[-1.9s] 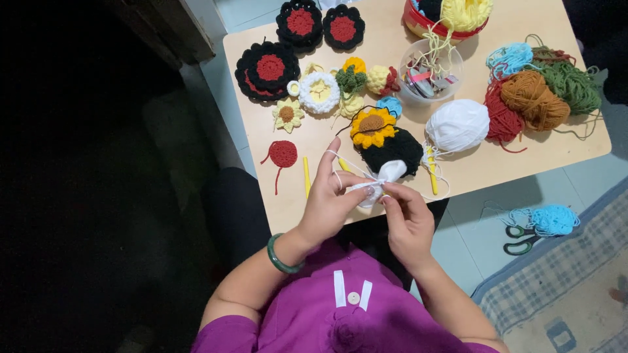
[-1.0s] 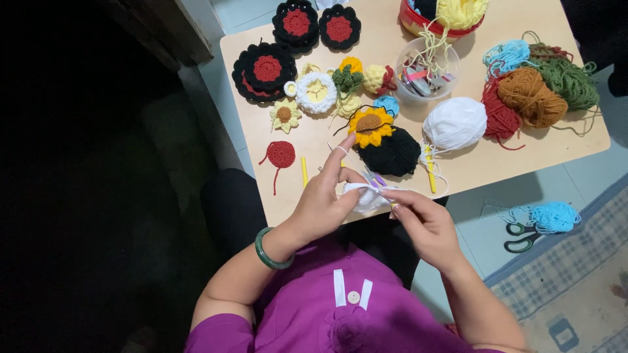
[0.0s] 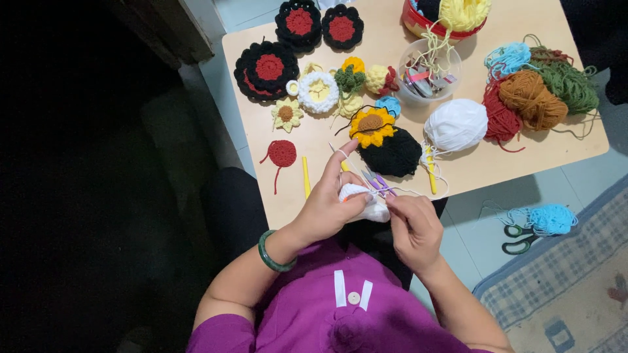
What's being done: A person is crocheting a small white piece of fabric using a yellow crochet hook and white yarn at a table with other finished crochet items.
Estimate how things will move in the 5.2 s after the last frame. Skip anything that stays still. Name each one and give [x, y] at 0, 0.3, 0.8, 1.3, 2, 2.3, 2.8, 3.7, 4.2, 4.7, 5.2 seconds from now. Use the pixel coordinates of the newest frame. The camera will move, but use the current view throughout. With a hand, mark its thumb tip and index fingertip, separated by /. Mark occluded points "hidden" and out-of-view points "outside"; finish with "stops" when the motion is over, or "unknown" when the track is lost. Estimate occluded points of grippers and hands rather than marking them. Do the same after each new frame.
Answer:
white crochet piece: [367, 204] [361, 207] [372, 217] [366, 221] [366, 199] [375, 188] [372, 201] [376, 199] [370, 205] [364, 204] [362, 211]
yellow crochet hook: [390, 200] [389, 200] [390, 209] [389, 204] [385, 199] [383, 196] [385, 198] [390, 201] [391, 202] [391, 199] [397, 211]
left hand: [366, 201]/[353, 144] [363, 204]/[357, 149] [373, 208]/[376, 159] [365, 196]/[368, 153] [366, 190]/[370, 161] [368, 190]/[355, 158] [366, 194]/[350, 142] [376, 195]/[387, 170] [374, 200]/[364, 151] [370, 201]/[361, 150] [367, 205]/[370, 157]
right hand: [392, 206]/[386, 198] [396, 208]/[388, 204] [397, 214]/[385, 197] [398, 212]/[381, 198] [400, 210]/[380, 192] [386, 201]/[381, 180] [397, 200]/[382, 189] [394, 202]/[385, 187] [392, 203]/[393, 194] [395, 206]/[390, 200] [400, 213]/[394, 202]

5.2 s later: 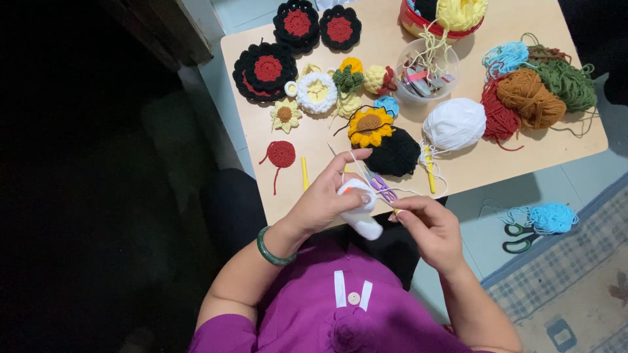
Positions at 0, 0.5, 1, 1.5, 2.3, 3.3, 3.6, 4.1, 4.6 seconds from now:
white crochet piece: [360, 210] [371, 223] [366, 222] [360, 206] [368, 198] [367, 194] [365, 201] [358, 202] [365, 214]
yellow crochet hook: [395, 210] [388, 207] [388, 200] [397, 201] hidden [387, 207] [386, 198] [387, 196] [389, 205]
left hand: [366, 204]/[368, 156] [370, 205]/[371, 155] [363, 194]/[363, 152] [362, 190]/[359, 153] [363, 191]/[343, 140] [371, 193]/[378, 167] [369, 196]/[355, 148] [361, 198]/[356, 151] [370, 205]/[372, 162]
right hand: [399, 212]/[392, 201] [393, 209]/[381, 191] [395, 210]/[380, 194] [400, 210]/[377, 194] [386, 195]/[378, 182] [389, 200]/[382, 182] [386, 201]/[391, 186] [393, 202]/[385, 195] [393, 210]/[384, 195]

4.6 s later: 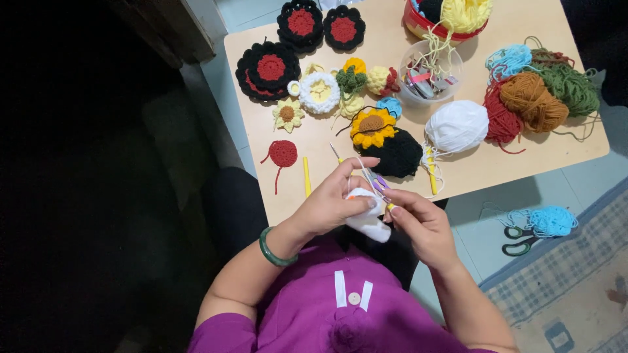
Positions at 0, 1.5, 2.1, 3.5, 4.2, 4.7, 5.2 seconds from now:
white crochet piece: [366, 215] [366, 193] [370, 198] [359, 206] [353, 210] [369, 218] [361, 219]
yellow crochet hook: [391, 206] hidden hidden [386, 202] [393, 209] [391, 205] [405, 206]
left hand: [372, 205]/[374, 162] [367, 189]/[368, 170] [366, 190]/[345, 139] [367, 196]/[360, 149] [363, 204]/[369, 161] [365, 196]/[369, 156] [362, 197]/[365, 158]
right hand: [395, 211]/[386, 195] [396, 204]/[375, 186] [388, 194]/[378, 185] [386, 202]/[389, 194] [398, 213]/[391, 203] [396, 208]/[383, 192] [406, 212]/[382, 200]

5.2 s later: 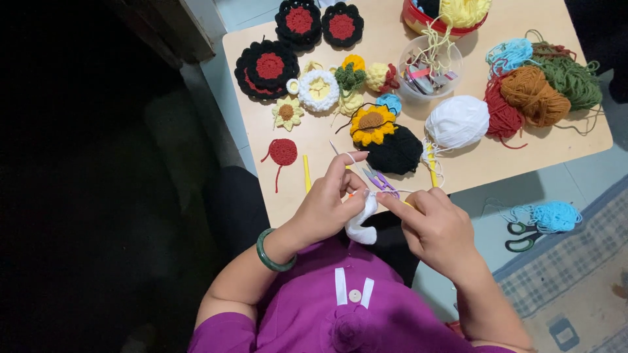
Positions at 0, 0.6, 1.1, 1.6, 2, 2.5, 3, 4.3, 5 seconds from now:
white crochet piece: [361, 218] [367, 193] [369, 202] [362, 200] [374, 214] [358, 204] [352, 207] [366, 211] [364, 210]
yellow crochet hook: [405, 204] hidden hidden [396, 201] [387, 202] [390, 201] [390, 200] [394, 205] [407, 207]
left hand: [362, 195]/[365, 156] [366, 187]/[366, 162] [367, 194]/[348, 138] [357, 195]/[354, 140] [370, 194]/[381, 160] [371, 196]/[363, 146] [364, 204]/[366, 158] [369, 198]/[374, 156] [364, 196]/[366, 158]
right hand: [407, 209]/[382, 198] [396, 201]/[376, 184] [386, 198]/[379, 190] [395, 206]/[378, 193] [391, 204]/[379, 184] [392, 203]/[395, 193] [401, 207]/[391, 203] [398, 209]/[385, 194] [407, 213]/[383, 198]

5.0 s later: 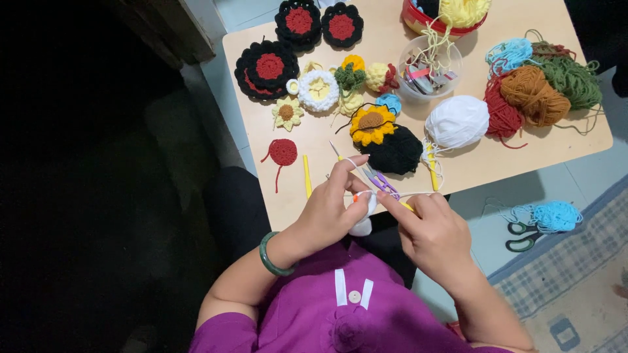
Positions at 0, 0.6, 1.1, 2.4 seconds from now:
white crochet piece: [363, 210] [373, 188] [370, 198] [358, 201]
yellow crochet hook: [406, 207] [383, 194] [399, 195] [389, 194]
left hand: [364, 196]/[365, 158] [372, 188]/[348, 144] [364, 192]/[351, 135] [370, 198]/[363, 148]
right hand: [406, 212]/[383, 198] [386, 196]/[386, 179] [398, 199]/[382, 187] [396, 199]/[389, 193]

